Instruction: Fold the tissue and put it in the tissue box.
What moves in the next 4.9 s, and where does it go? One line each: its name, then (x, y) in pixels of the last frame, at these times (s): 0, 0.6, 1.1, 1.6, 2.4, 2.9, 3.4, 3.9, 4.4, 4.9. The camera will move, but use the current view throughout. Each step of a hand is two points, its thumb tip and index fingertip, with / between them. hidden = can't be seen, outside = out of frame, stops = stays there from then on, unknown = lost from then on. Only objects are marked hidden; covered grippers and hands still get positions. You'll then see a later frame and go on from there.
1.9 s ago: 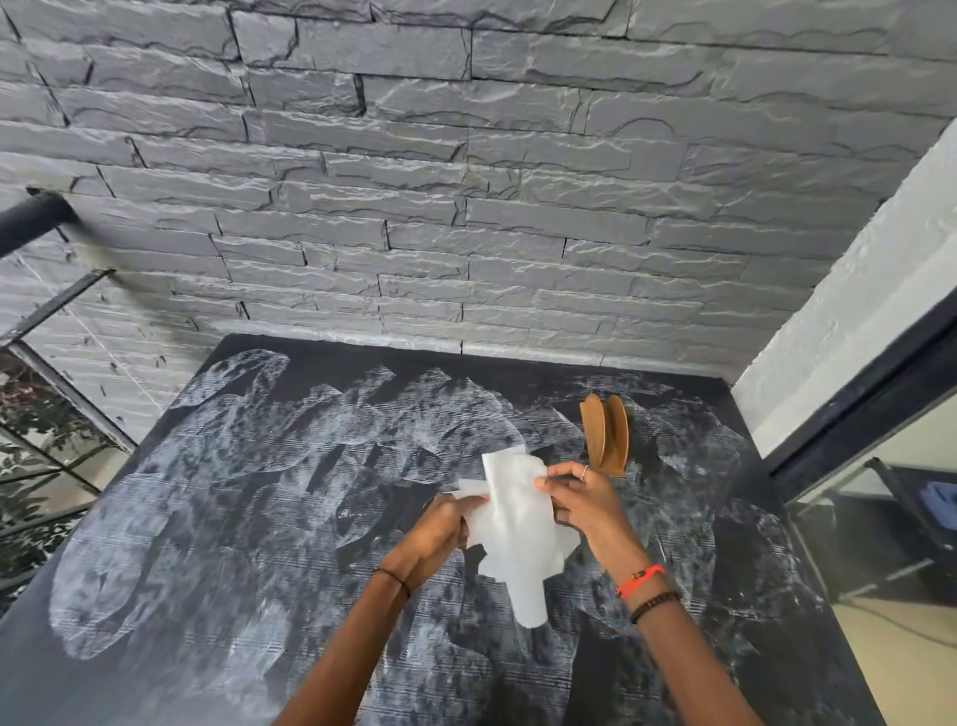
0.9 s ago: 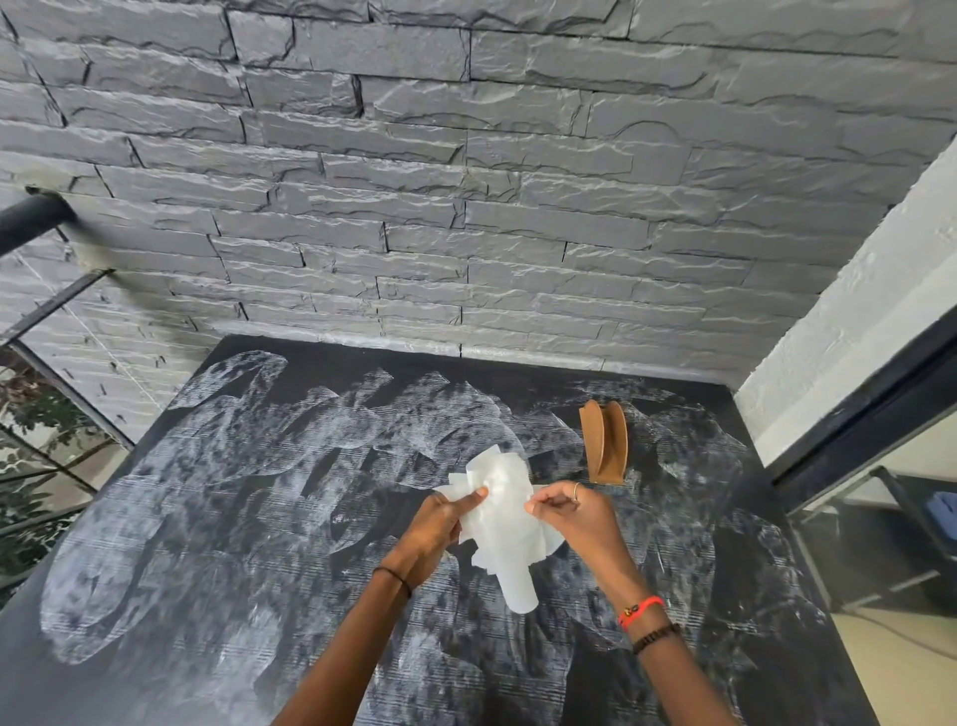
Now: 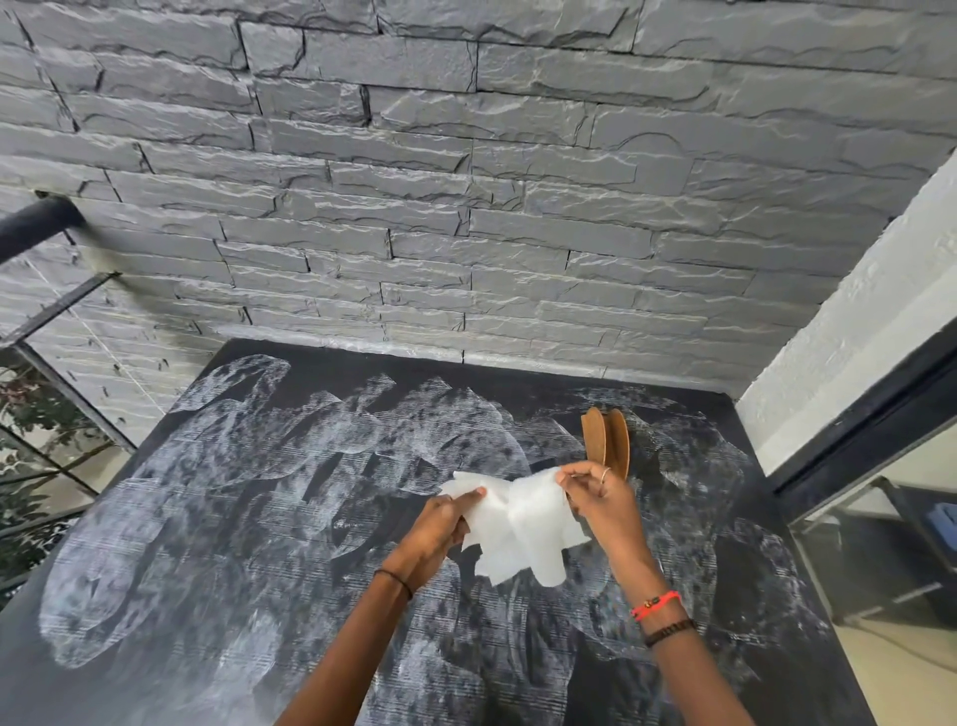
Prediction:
white paper tissues: (517, 524) (502, 505) (502, 500) (507, 495) (522, 499) (535, 506) (526, 515) (513, 538) (521, 534) (523, 523)
left hand: (482, 495)/(459, 521) (504, 485)/(493, 506) (500, 478)/(493, 515) (493, 483)/(508, 497) (469, 473)/(493, 479) (462, 450)/(510, 455) (510, 503)/(518, 483) (493, 502)/(505, 487) (474, 522)/(492, 502) (488, 487)/(484, 501)
right hand: (558, 476)/(557, 477) (511, 495)/(509, 488) (514, 487)/(517, 502) (510, 477)/(519, 478) (572, 444)/(572, 444) (579, 449)/(577, 455) (561, 455)/(556, 479) (528, 520)/(518, 503) (555, 519)/(545, 502) (601, 507)/(589, 517)

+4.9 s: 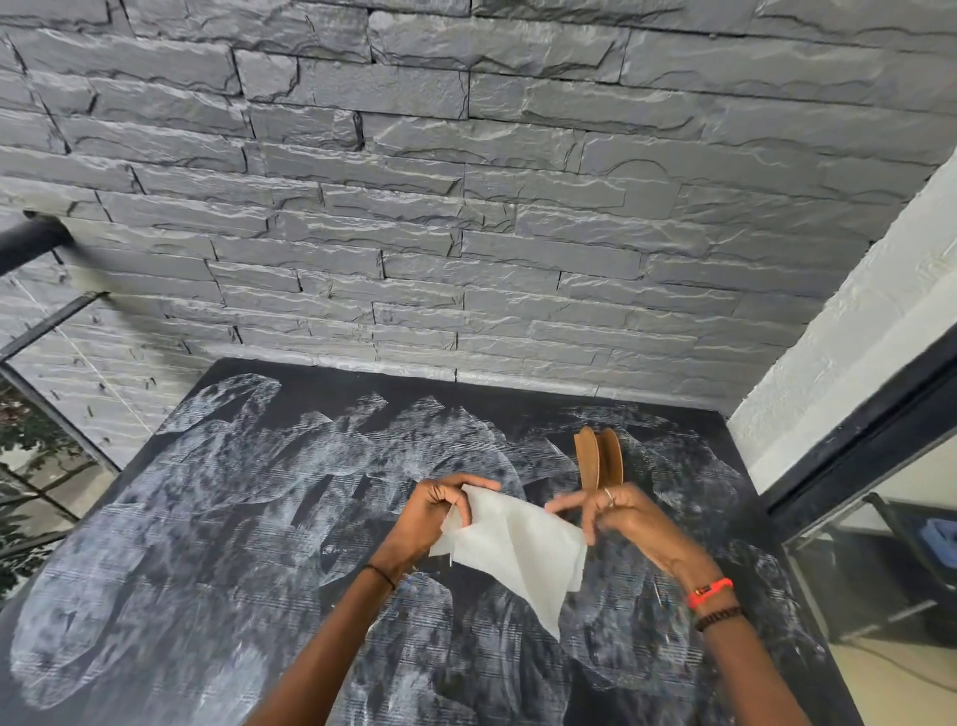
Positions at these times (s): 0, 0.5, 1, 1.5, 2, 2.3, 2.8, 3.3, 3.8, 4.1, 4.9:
white paper tissues: (516, 549) (515, 540) (555, 521) (625, 476) (636, 449) (630, 445) (617, 455) (611, 459) (617, 458) (594, 454) (312, 570)
brown wooden tissue holder: (600, 461) (600, 461) (600, 461) (600, 461) (600, 461) (604, 453) (599, 447) (597, 449) (600, 452) (576, 450) (245, 615)
left hand: (481, 512)/(476, 528) (464, 486)/(488, 471) (538, 504)/(522, 504) (592, 480)/(591, 486) (579, 474)/(584, 471) (584, 460)/(584, 466) (592, 460)/(589, 462) (587, 457)/(591, 456) (584, 476)/(590, 460) (559, 472)/(562, 454) (269, 614)/(272, 593)
right hand: (595, 531)/(583, 543) (533, 535)/(549, 526) (579, 490)/(575, 475) (626, 468)/(632, 461) (623, 426)/(636, 430) (621, 425)/(635, 426) (614, 436)/(624, 438) (609, 422)/(619, 428) (619, 457)/(614, 457) (595, 450)/(595, 454) (318, 562)/(315, 586)

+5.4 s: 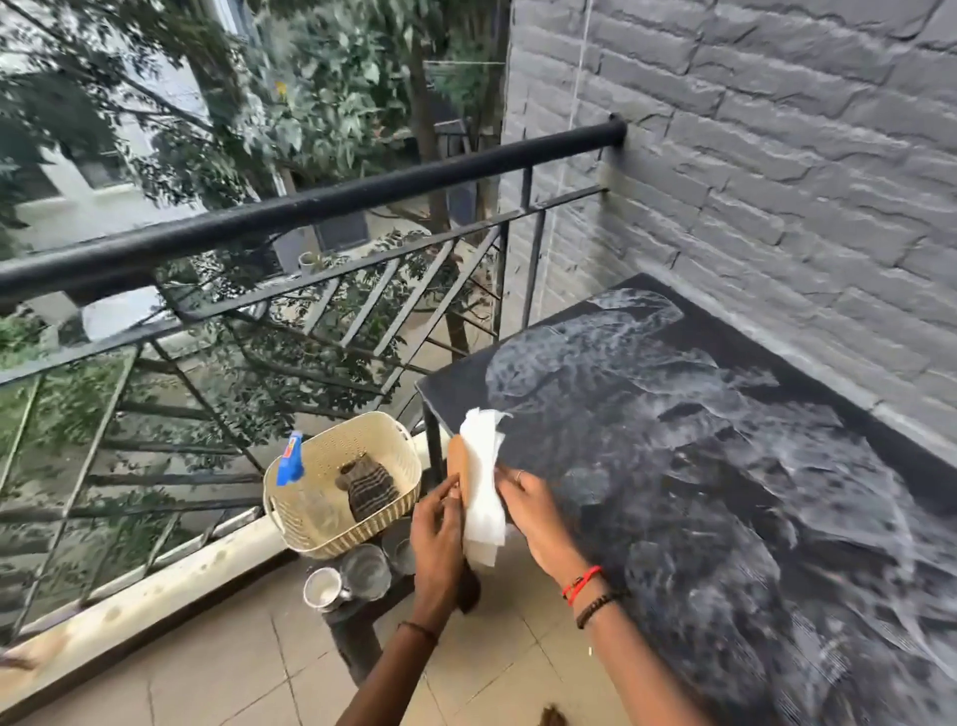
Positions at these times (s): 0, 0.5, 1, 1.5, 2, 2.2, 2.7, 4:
white paper tissues: (483, 484) (407, 491) (415, 480) (406, 479) (411, 481) (410, 481) (410, 484) (409, 474)
brown wooden tissue holder: (459, 476) (414, 505) stops
left hand: (453, 493)/(456, 474) (424, 551)/(433, 528) (437, 557)/(448, 541) (424, 548)/(430, 539) (424, 553)/(430, 542) (426, 556)/(432, 544) (421, 564)/(430, 553) (420, 559)/(432, 564)
right hand: (491, 473)/(477, 486) (457, 514)/(452, 536) (467, 513)/(464, 523) (447, 514)/(446, 525) (455, 524)/(444, 520) (451, 517)/(444, 513) (443, 513)/(438, 509) (447, 509)/(444, 506)

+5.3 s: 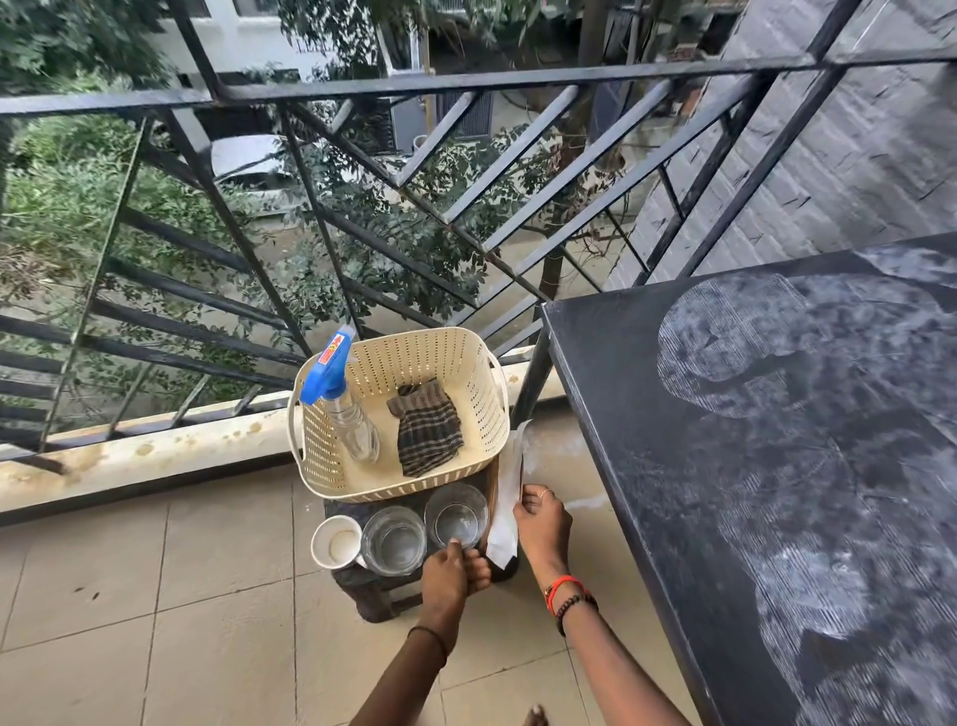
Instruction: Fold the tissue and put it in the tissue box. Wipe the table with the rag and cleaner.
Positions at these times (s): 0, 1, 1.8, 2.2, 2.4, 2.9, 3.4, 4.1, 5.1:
clear spray bottle with blue nozzle: (345, 410) (345, 410) (345, 410) (345, 410) (345, 410) (345, 410) (341, 410) (347, 426) (329, 332)
dark checked rag: (426, 427) (426, 427) (426, 427) (426, 427) (426, 427) (426, 427) (423, 428) (425, 428) (423, 368)
left hand: (452, 541)/(478, 558) (456, 538)/(480, 563) (459, 550)/(490, 591) (365, 525)/(373, 519) (329, 489)/(302, 469) (374, 409)/(312, 372) (365, 392)/(328, 364) (360, 404)/(349, 394) (349, 296)/(341, 318)
right hand: (521, 508)/(518, 495) (517, 492)/(526, 483) (528, 499)/(535, 496) (505, 515)/(500, 512) (485, 442)/(477, 438) (445, 404)/(437, 410) (417, 420)/(450, 406) (414, 423)/(429, 415) (407, 357)/(402, 357)

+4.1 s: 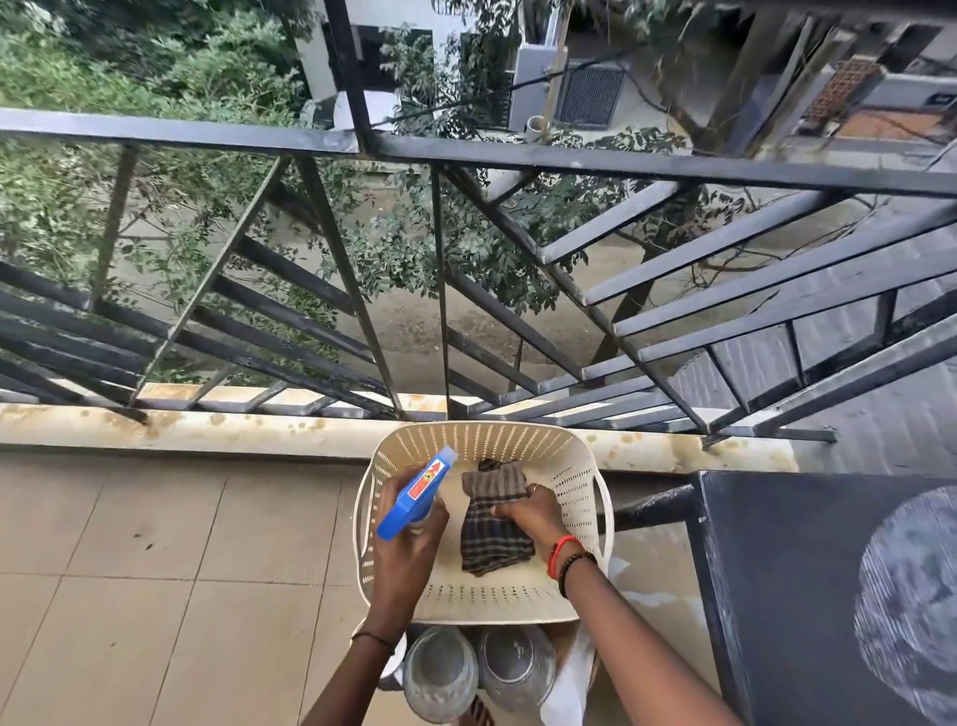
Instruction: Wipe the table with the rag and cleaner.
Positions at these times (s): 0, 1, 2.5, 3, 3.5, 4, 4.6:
clear spray bottle with blue nozzle: (417, 518) (436, 495) outside outside outside outside outside
dark checked rag: (496, 518) (530, 519) outside outside outside outside outside
left hand: (439, 506)/(428, 487) (482, 501)/(455, 478) unknown
right hand: (487, 513)/(504, 502) (514, 505)/(506, 496) outside outside outside outside outside

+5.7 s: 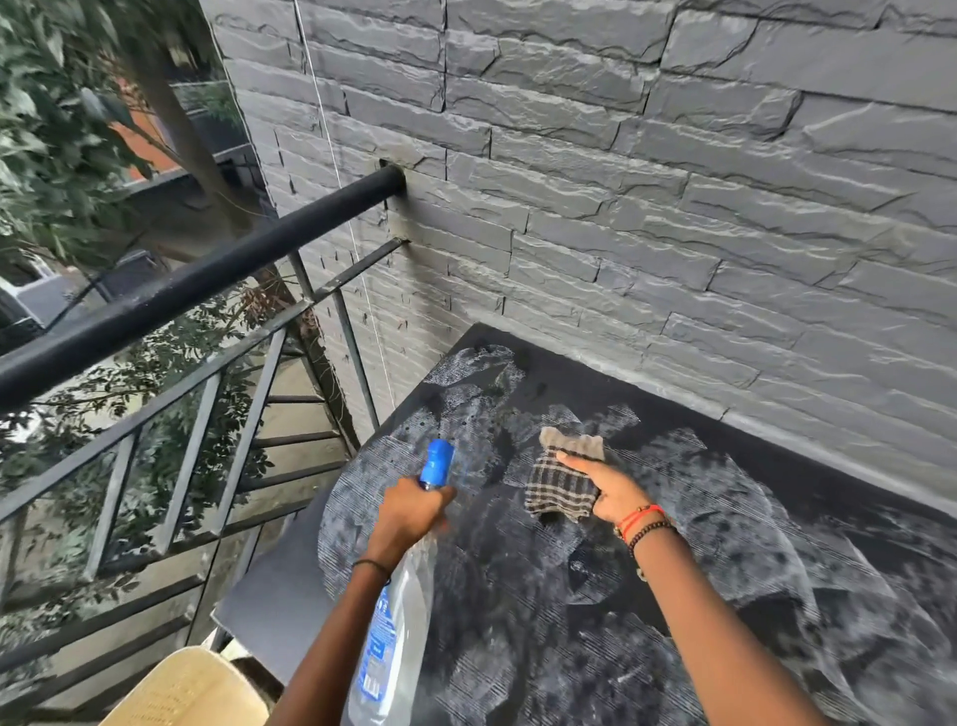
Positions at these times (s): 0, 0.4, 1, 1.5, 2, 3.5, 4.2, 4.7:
clear spray bottle with blue nozzle: (402, 599) (373, 544) (376, 507) (374, 486) (388, 468) (389, 445) (381, 446) (376, 446)
dark checked rag: (564, 475) (518, 475) (455, 440) (483, 387) (513, 415) (540, 377) (437, 395) (482, 360)
left hand: (453, 491)/(441, 507) (415, 446)/(406, 463) (407, 424)/(399, 443) (405, 411)/(396, 430) (420, 392)/(412, 410) (418, 380)/(413, 394) (408, 378)/(402, 398) (402, 385)/(395, 404)
right hand: (562, 459)/(556, 459) (516, 450)/(536, 430) (446, 460)/(449, 436) (473, 398)/(476, 372) (513, 436)/(507, 407) (532, 383)/(539, 362) (429, 408)/(417, 388) (476, 369)/(479, 349)

